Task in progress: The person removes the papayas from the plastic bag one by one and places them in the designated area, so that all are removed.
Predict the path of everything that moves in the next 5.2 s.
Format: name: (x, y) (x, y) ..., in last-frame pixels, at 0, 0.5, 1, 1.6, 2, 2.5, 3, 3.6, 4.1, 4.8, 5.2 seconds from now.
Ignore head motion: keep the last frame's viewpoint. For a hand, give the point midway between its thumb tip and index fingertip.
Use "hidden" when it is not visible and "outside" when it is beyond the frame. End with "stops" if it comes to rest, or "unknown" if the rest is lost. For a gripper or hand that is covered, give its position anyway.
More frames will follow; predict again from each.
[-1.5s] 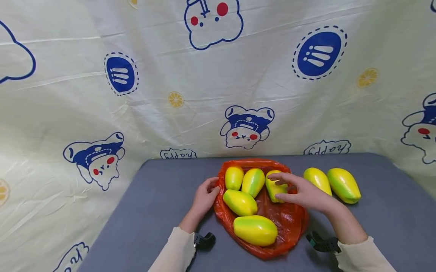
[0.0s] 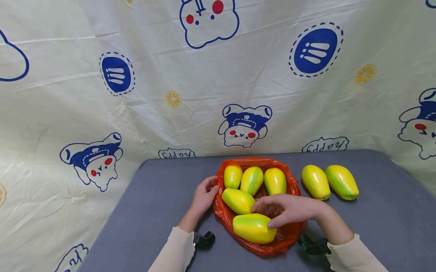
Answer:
large yellow-green papaya: (255, 228) (254, 229) (255, 229) (254, 228) (255, 229) (257, 227) (258, 217) (260, 204) (262, 194) (265, 185) (267, 178)
right hand: (266, 215) (263, 218) (264, 219) (263, 219) (263, 219) (265, 217) (267, 208) (271, 197) (272, 187) (275, 180) (277, 175)

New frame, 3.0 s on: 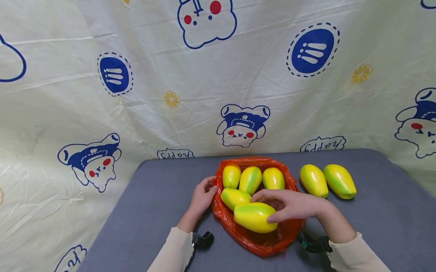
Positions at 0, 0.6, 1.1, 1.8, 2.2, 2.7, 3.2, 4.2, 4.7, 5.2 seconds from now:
large yellow-green papaya: (256, 217) (258, 204) (261, 194) (263, 185) (265, 178) (268, 171) (275, 164) (289, 154) (298, 151) (310, 149)
right hand: (266, 208) (269, 196) (271, 187) (273, 180) (275, 175) (278, 168) (285, 162) (299, 154) (307, 151) (319, 148)

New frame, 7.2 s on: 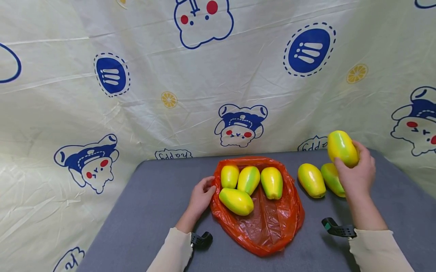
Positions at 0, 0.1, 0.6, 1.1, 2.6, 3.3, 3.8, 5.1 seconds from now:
large yellow-green papaya: (343, 149) (345, 150) (353, 153) (357, 158) (357, 169) (357, 172) stops
right hand: (352, 149) (354, 149) (362, 152) (366, 158) (368, 169) (367, 171) (367, 168) (349, 149)

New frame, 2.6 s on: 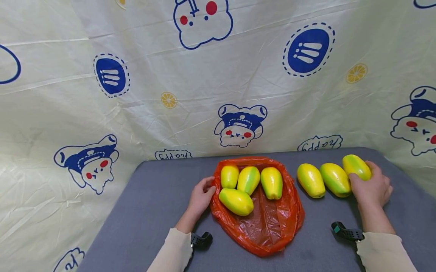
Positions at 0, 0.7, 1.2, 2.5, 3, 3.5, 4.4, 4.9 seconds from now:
right hand: (368, 169) (367, 171) (367, 168) (348, 149) (326, 146) (309, 149) (283, 161) (268, 169)

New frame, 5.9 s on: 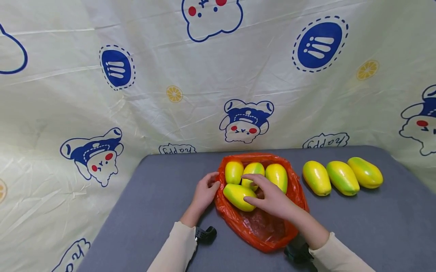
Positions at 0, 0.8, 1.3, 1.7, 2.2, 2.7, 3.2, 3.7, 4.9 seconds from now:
yellow-green papaya: (240, 197) (240, 199) (240, 199) (240, 199) (241, 200) (246, 201) (252, 203) (257, 204) (276, 205)
right hand: (250, 186) (244, 197) (244, 197) (244, 197) (244, 198) (250, 198) (256, 199) (261, 201) (281, 201)

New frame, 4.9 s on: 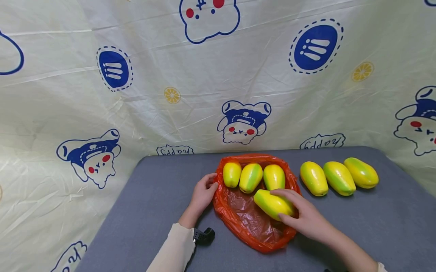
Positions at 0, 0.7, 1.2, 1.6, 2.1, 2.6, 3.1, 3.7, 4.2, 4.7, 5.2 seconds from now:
yellow-green papaya: (274, 206) (284, 204) (292, 204) (302, 203) (315, 202) (326, 202) (334, 203) (338, 207) stops
right hand: (279, 201) (289, 201) (297, 199) (306, 199) (321, 198) (332, 197) (340, 197) (343, 200) (346, 199) (345, 194) (345, 189)

